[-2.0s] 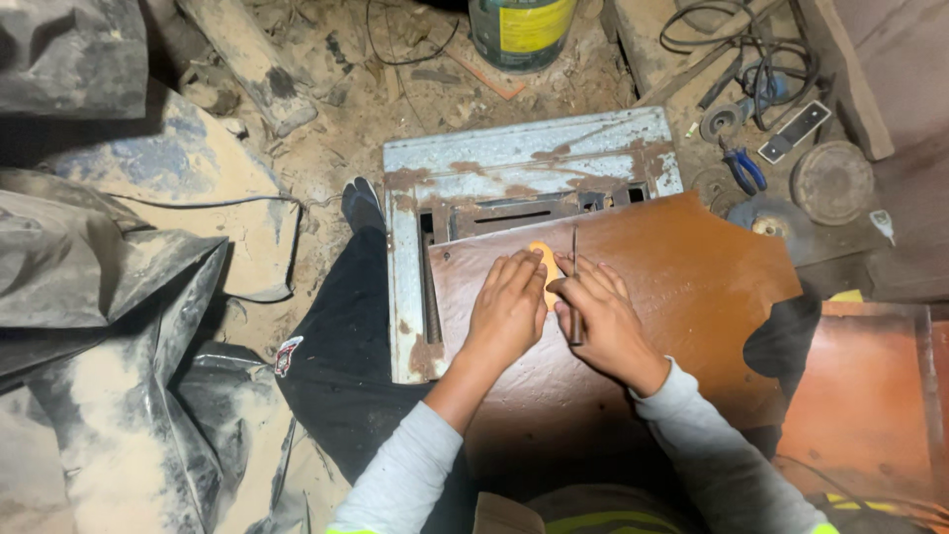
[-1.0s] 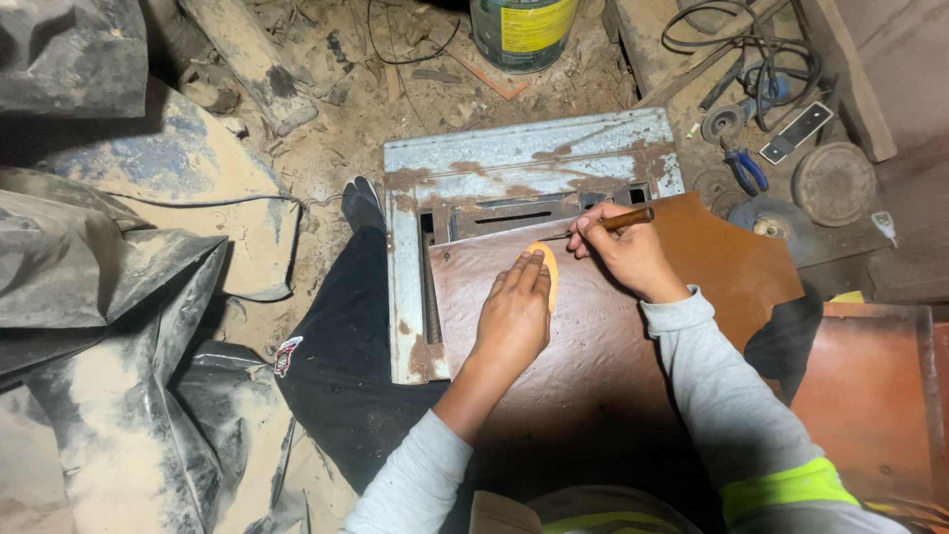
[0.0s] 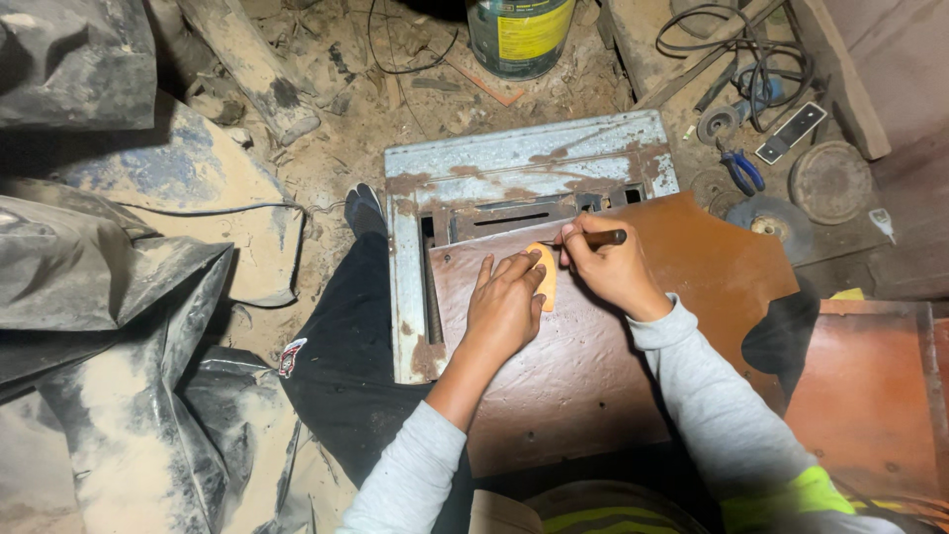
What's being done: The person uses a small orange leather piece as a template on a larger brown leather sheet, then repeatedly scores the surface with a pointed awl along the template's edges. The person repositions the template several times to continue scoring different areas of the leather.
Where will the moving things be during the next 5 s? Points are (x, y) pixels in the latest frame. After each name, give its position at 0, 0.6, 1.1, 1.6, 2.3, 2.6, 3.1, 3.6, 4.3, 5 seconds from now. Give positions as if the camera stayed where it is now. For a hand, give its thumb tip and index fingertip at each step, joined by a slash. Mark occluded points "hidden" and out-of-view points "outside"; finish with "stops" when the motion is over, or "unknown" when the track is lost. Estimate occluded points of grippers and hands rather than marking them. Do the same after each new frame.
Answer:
small orange leather template: (546, 271) (545, 280) (547, 280) (546, 278) (546, 275) (547, 274) (530, 252) (527, 249) (527, 252) (529, 273)
wooden-handled awl: (590, 239) (581, 334) (602, 354) (566, 365) (570, 355) (616, 344) (569, 192) (534, 193) (546, 175) (547, 238)
left hand: (538, 298)/(542, 270) (537, 307)/(541, 276) (524, 290)/(543, 280) (531, 291)/(536, 283) (537, 294)/(542, 275) (527, 297)/(540, 279) (562, 291)/(544, 266) (562, 285)/(544, 262) (554, 287)/(540, 263) (539, 303)/(504, 249)
right hand: (566, 227)/(562, 243) (561, 319)/(571, 330) (581, 342)/(574, 341) (550, 354)/(543, 342) (558, 345)/(550, 342) (597, 333)/(590, 331) (549, 198)/(552, 206) (514, 200)/(521, 212) (530, 181)/(540, 182) (530, 248)/(536, 256)

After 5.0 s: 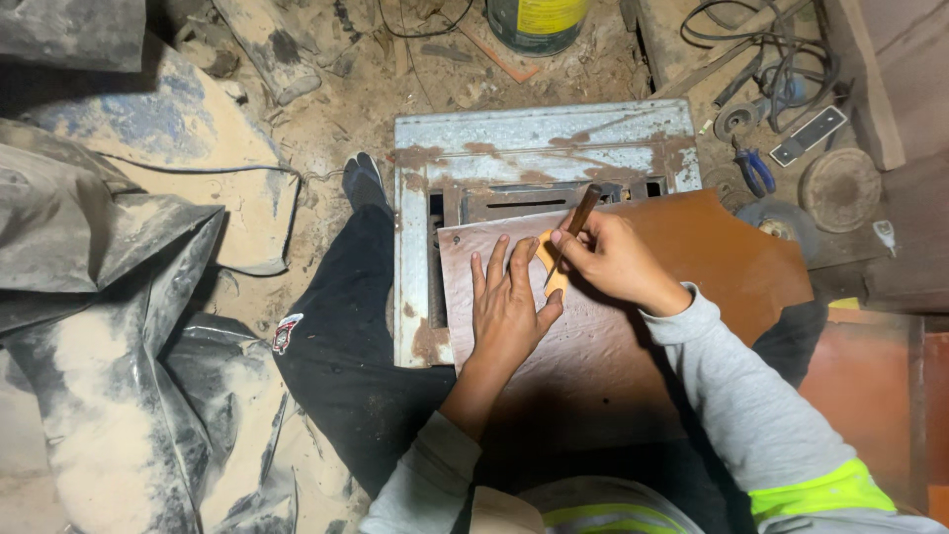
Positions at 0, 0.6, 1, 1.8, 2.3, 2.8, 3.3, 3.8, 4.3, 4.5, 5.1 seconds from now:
small orange leather template: (552, 264) (554, 276) (551, 252) (500, 272) (476, 269) (580, 258) (576, 254) (573, 258) stops
wooden-handled awl: (574, 228) (552, 221) (596, 262) (727, 230) (707, 223) (612, 283) (604, 282) stops
left hand: (558, 296)/(528, 237) (558, 296)/(517, 238) (558, 291)/(514, 225) (504, 300)/(488, 280) (453, 283)/(459, 266) (547, 223)/(573, 215) (521, 248)/(549, 230) (517, 250)/(548, 233) (516, 248)/(546, 233) (507, 241)/(537, 218) (511, 248)/(545, 233)
right hand: (556, 238)/(560, 247) (539, 238)/(547, 237) (569, 263)/(563, 255) (725, 211)/(726, 205) (705, 206)/(706, 199) (597, 288)/(593, 277) (581, 293)/(584, 277) (581, 298)/(585, 286) stops

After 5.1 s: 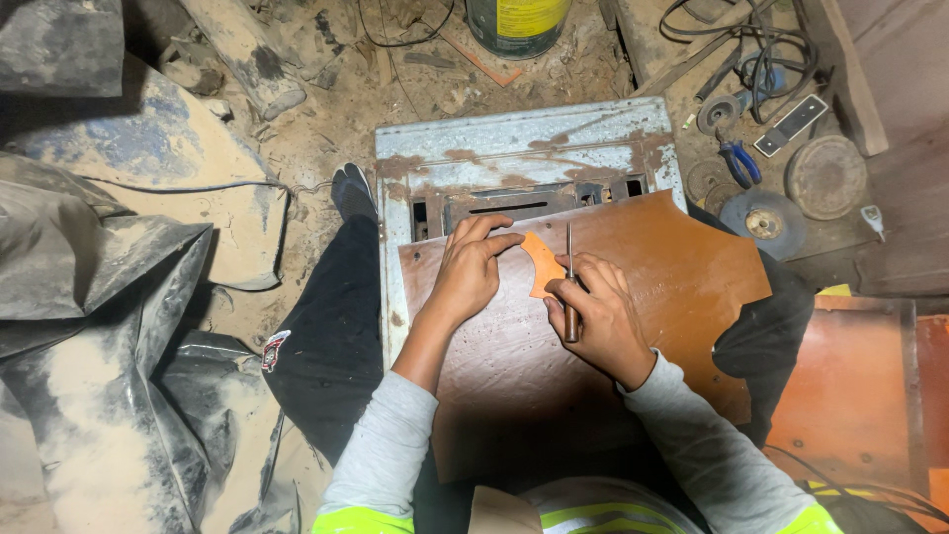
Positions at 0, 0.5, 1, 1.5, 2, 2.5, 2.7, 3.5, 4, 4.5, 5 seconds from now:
small orange leather template: (543, 264) (542, 265) (541, 264) (549, 269) (549, 266) (550, 269) (548, 272) (551, 276) (552, 276) (528, 244) (522, 242)
wooden-handled awl: (571, 291) (569, 291) (568, 291) (605, 263) (598, 245) (595, 251) (601, 293) (595, 336) (608, 333) (621, 187) (522, 186)
left hand: (487, 256)/(520, 239) (488, 257)/(520, 240) (493, 256)/(525, 237) (543, 294)/(536, 267) (544, 296)/(541, 256) (547, 298)/(544, 260) (545, 300)/(542, 263) (539, 291)/(543, 274) (539, 289)/(542, 269) (564, 289)/(548, 262) (565, 283)/(549, 260)
right hand: (549, 303)/(552, 290) (547, 302)/(551, 291) (547, 302)/(550, 289) (591, 252)/(584, 237) (584, 234)/(577, 240) (582, 247)/(580, 246) (586, 282)/(588, 282) (576, 330)/(574, 324) (585, 323)/(593, 321) (595, 208)/(594, 209) (508, 199)/(519, 198)

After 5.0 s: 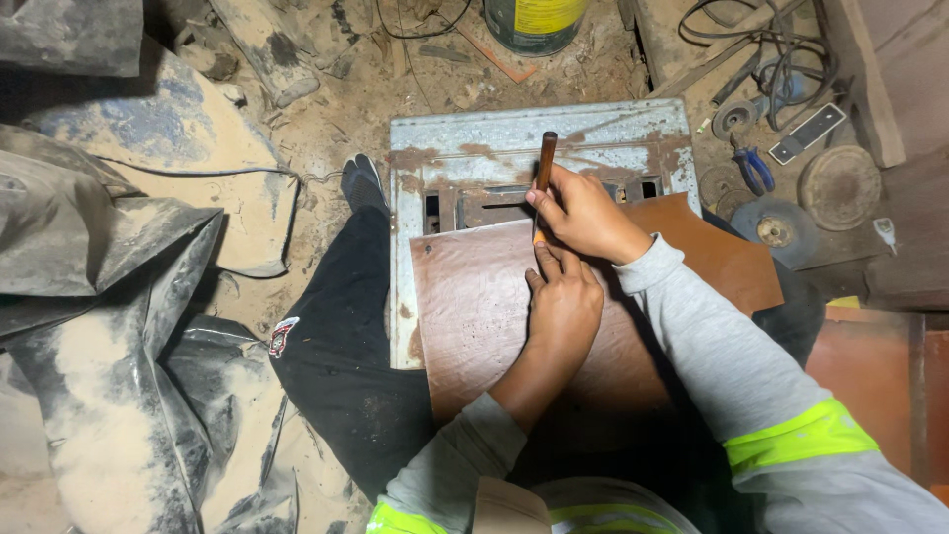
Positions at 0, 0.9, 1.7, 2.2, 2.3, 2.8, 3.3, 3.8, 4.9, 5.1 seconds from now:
small orange leather template: (538, 239) (541, 238) (558, 268) (552, 270) (552, 273) (555, 262) (571, 265) (545, 264) (430, 427) (411, 407)
wooden-handled awl: (543, 182) (576, 160) (580, 236) (563, 226) (557, 223) (601, 284) (684, 275) (731, 252) (741, 247) (719, 254)
large brown leather sheet: (611, 329) (611, 329) (611, 329) (611, 329) (611, 329) (611, 329) (611, 329) (603, 325) (586, 327) (565, 325)
left hand: (580, 281)/(565, 259) (574, 280)/(564, 259) (558, 296)/(530, 224) (554, 296)/(524, 215) (553, 296)/(523, 211) (554, 293)/(535, 209) (582, 287)/(569, 238) (551, 292)/(533, 266) (401, 402)/(416, 405) (380, 388)/(390, 392)
right hand: (528, 195)/(538, 194) (558, 170)/(565, 172) (562, 248)/(562, 252) (551, 241)/(558, 239) (546, 240)/(552, 233) (581, 289)/(576, 277) (668, 260)/(662, 247) (725, 233)/(724, 225) (727, 235)/(727, 236) (718, 236)/(716, 232)

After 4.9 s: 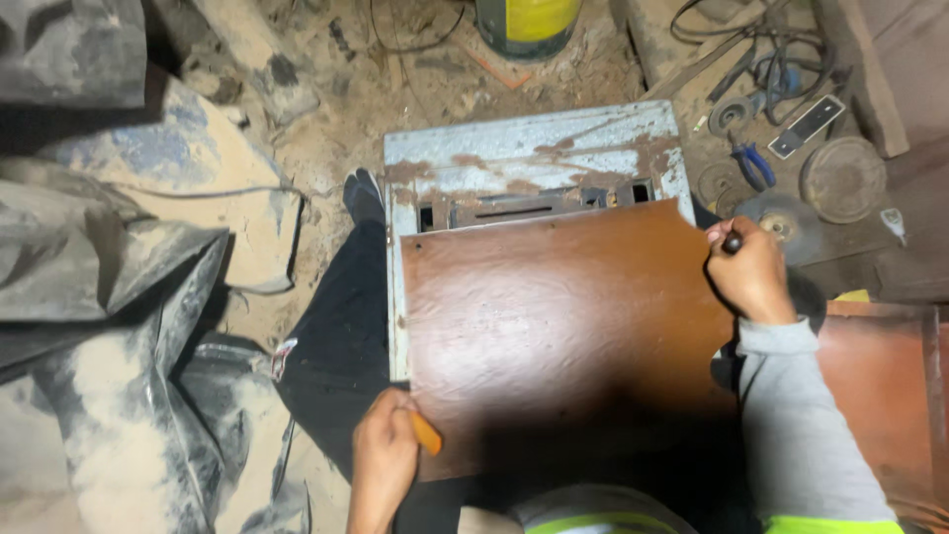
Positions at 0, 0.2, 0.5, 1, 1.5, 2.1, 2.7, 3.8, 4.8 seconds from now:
small orange leather template: (424, 432) (406, 412) (442, 340) (543, 251) stops
wooden-handled awl: (730, 243) (706, 251) (665, 260) (583, 283) (566, 279) stops
large brown leather sheet: (575, 329) (554, 327) (548, 324) (540, 332) stops
left hand: (395, 408)/(410, 410) (375, 395)/(385, 398) (402, 335)/(412, 314) (506, 235)/(528, 205) (496, 251)/(519, 231) (492, 252)/(517, 234) (483, 245)/(505, 232) (485, 252)/(510, 240) (484, 251)/(509, 241)
right hand: (715, 233)/(715, 233) (704, 234)/(702, 230) (652, 242)/(643, 233) (569, 293)/(560, 272) (552, 297)/(546, 275) (549, 300)/(545, 270) stops

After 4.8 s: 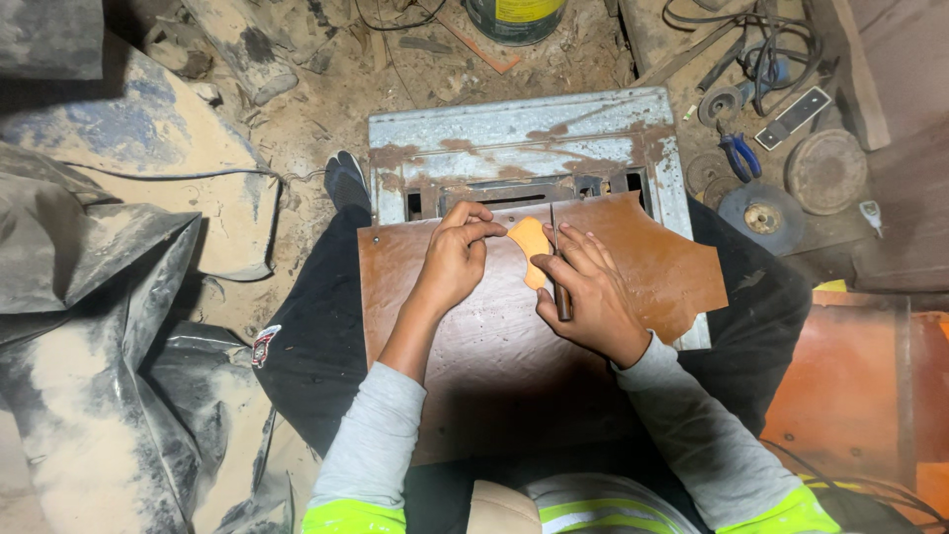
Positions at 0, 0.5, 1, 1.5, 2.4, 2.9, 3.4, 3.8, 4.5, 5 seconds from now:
wooden-handled awl: (559, 273) (557, 271) (557, 271) (558, 270) (582, 262) (596, 207) (593, 210) (598, 263) (568, 349) (565, 342)
left hand: (478, 243)/(503, 233) (476, 240)/(500, 229) (484, 246)/(504, 230) (495, 265)/(519, 247) (533, 286)/(530, 252) (534, 289)/(533, 255) (534, 283)/(532, 255) (529, 284)/(531, 257) (515, 266)/(527, 263) (526, 273)/(527, 263)
right hand: (542, 294)/(536, 262) (540, 293)/(535, 261) (539, 292)/(536, 261) (542, 290)/(536, 260) (566, 263)/(560, 231) (572, 193)/(571, 206) (564, 200)/(568, 216) (570, 249)/(577, 261) (550, 338)/(548, 330) (546, 331)/(543, 322)

